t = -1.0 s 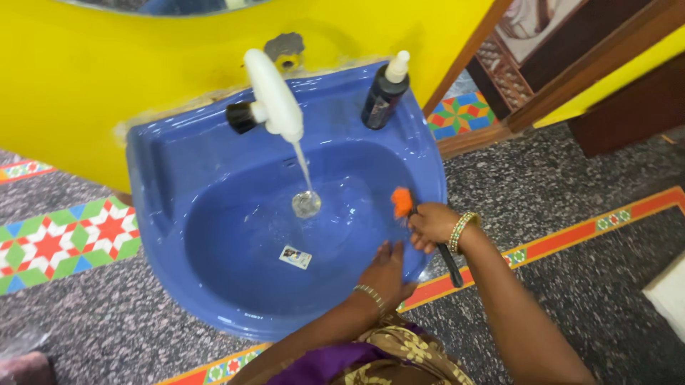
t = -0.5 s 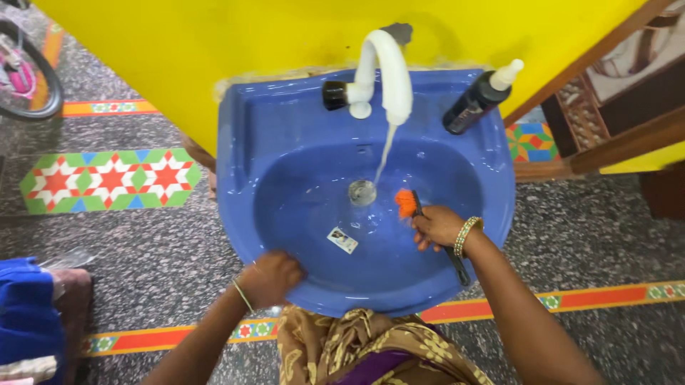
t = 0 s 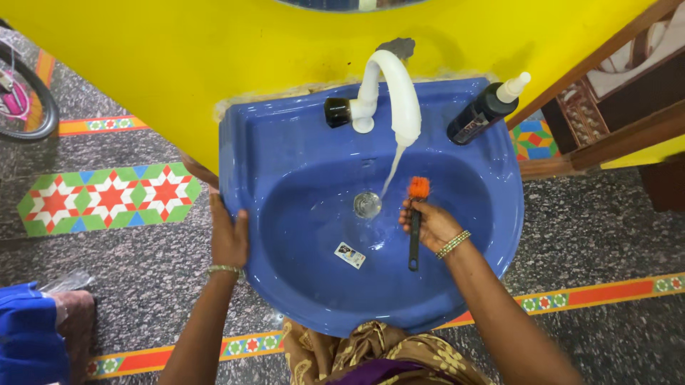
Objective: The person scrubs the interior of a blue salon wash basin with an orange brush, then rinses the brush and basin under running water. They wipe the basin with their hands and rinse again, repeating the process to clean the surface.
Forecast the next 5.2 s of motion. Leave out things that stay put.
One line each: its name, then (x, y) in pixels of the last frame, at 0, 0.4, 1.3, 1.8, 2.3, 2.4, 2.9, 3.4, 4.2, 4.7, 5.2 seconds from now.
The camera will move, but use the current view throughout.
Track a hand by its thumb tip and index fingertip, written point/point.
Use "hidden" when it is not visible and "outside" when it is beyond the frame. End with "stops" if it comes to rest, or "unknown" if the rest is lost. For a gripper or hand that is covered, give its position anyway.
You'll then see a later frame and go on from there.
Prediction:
orange-bristled brush with black handle: (415, 219) (417, 203) (401, 189) (457, 270) (470, 283) (475, 277) (430, 228) (430, 228) (430, 228) (430, 228) (422, 217)
left hand: (241, 209)/(220, 190) (229, 122)/(226, 123) (249, 276)/(241, 268) (346, 304)/(343, 295) (372, 164)/(381, 166) (369, 152)/(375, 163) (351, 165)/(359, 162) (401, 138)/(404, 139) (387, 150)/(357, 136) (339, 95)/(334, 99) (366, 110)/(348, 92)
right hand: (415, 202)/(406, 207) (415, 193)/(406, 199) (391, 167)/(392, 171) (429, 233)/(429, 238) (430, 243)/(419, 244) (428, 241)/(418, 244) (378, 189)/(374, 192) (378, 138)/(372, 132) (393, 188)/(383, 176) (409, 219)/(404, 212) (405, 230)/(403, 228)

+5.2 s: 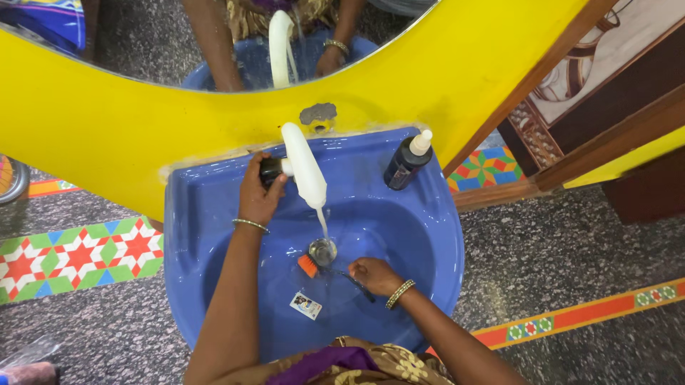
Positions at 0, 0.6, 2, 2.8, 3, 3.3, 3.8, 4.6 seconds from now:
orange-bristled brush with black handle: (337, 272) (338, 272) (335, 271) (343, 272) (384, 297) (449, 293) (499, 297) (479, 193)
left hand: (286, 171)/(271, 154) (273, 146)/(277, 172) (286, 181)/(279, 162) (288, 185)/(259, 145) (299, 229)/(256, 188) (300, 297)/(262, 254) (299, 325)/(281, 286) (306, 320)/(294, 290)
right hand: (352, 273)/(352, 271) (351, 277)/(349, 274) (349, 277)/(349, 268) (354, 277)/(347, 255) (374, 282)/(366, 270) (428, 262)/(418, 244) (468, 264)/(460, 246) (453, 170)/(448, 161)

